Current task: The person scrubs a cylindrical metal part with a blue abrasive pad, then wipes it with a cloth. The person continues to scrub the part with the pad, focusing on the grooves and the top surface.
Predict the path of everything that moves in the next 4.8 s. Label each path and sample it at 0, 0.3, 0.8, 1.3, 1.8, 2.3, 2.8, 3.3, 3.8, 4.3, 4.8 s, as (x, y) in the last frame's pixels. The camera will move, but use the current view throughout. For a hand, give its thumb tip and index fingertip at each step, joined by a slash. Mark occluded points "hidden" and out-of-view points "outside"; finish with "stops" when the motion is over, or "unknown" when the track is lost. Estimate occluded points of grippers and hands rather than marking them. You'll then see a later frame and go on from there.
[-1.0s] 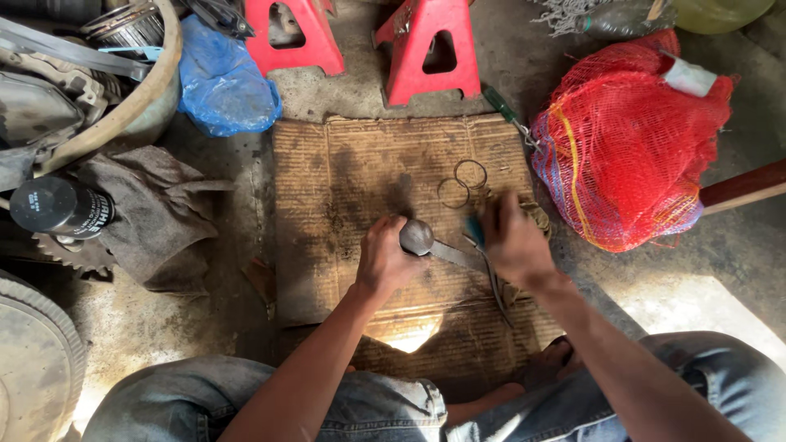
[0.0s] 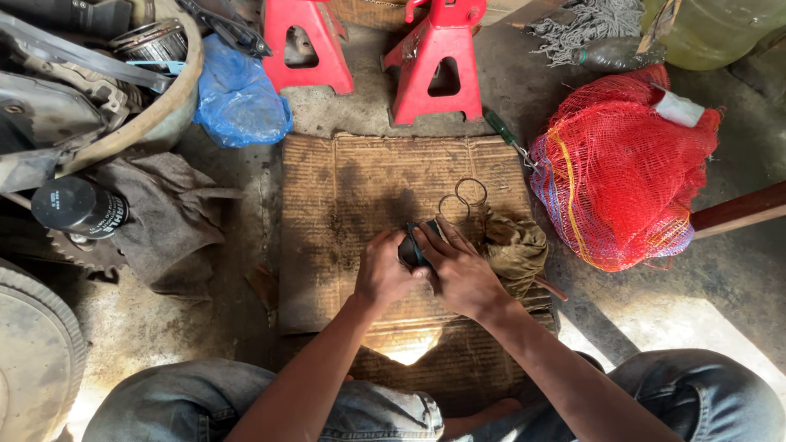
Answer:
cylindrical metal piston with rod: (410, 250) (406, 255) (407, 256) (410, 256) (411, 258) (413, 258) (419, 251) (428, 252) (418, 248) (410, 246) (407, 245)
blue abrasive pad: (424, 238) (418, 234) (415, 236) (421, 241) (420, 239) (419, 229) (435, 234) (432, 235) (428, 235) (421, 239) (417, 223)
left hand: (423, 267)/(409, 243) (432, 275)/(415, 240) (426, 259)/(416, 247) (404, 239)/(419, 241) (428, 245)/(432, 248) (433, 265)/(424, 243) (429, 270)/(417, 245) (433, 273)/(425, 244) (427, 268)/(416, 234) (433, 261)/(409, 219) (438, 245)/(402, 200)
right hand: (431, 266)/(420, 233) (433, 263)/(416, 237) (416, 267)/(412, 236) (422, 273)/(418, 241) (424, 260)/(417, 235) (426, 254)/(414, 238) (440, 262)/(428, 234) (459, 245)/(453, 220) (442, 261)/(431, 229) (433, 282)/(413, 253) (431, 260)/(407, 237)

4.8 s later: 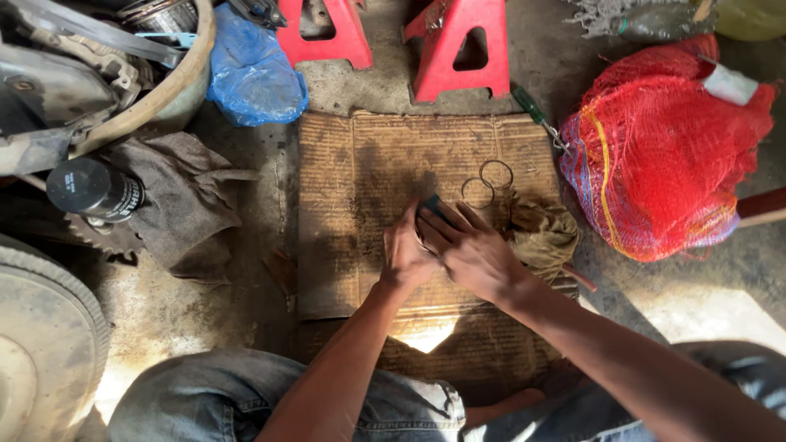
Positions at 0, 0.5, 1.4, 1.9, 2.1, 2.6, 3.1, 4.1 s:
cylindrical metal piston with rod: (425, 232) (430, 239) (422, 238) (417, 237) (416, 241) (424, 243) (421, 242) (445, 239)
blue abrasive pad: (436, 209) (444, 224) (435, 223) (425, 204) (431, 216) (432, 215) (432, 209) (470, 213)
left hand: (457, 233)/(422, 185) (445, 243)/(409, 191) (444, 251)/(405, 192) (435, 229)/(408, 195) (438, 235)/(405, 194) (440, 234)/(410, 200) (438, 233)/(406, 194) (450, 268)/(418, 193)
right hand: (449, 248)/(425, 223) (462, 257)/(431, 233) (457, 254)/(428, 233) (406, 259)/(413, 212) (405, 289)/(419, 226) (409, 286)/(422, 228) (409, 269)/(412, 224) (480, 215)/(475, 188)

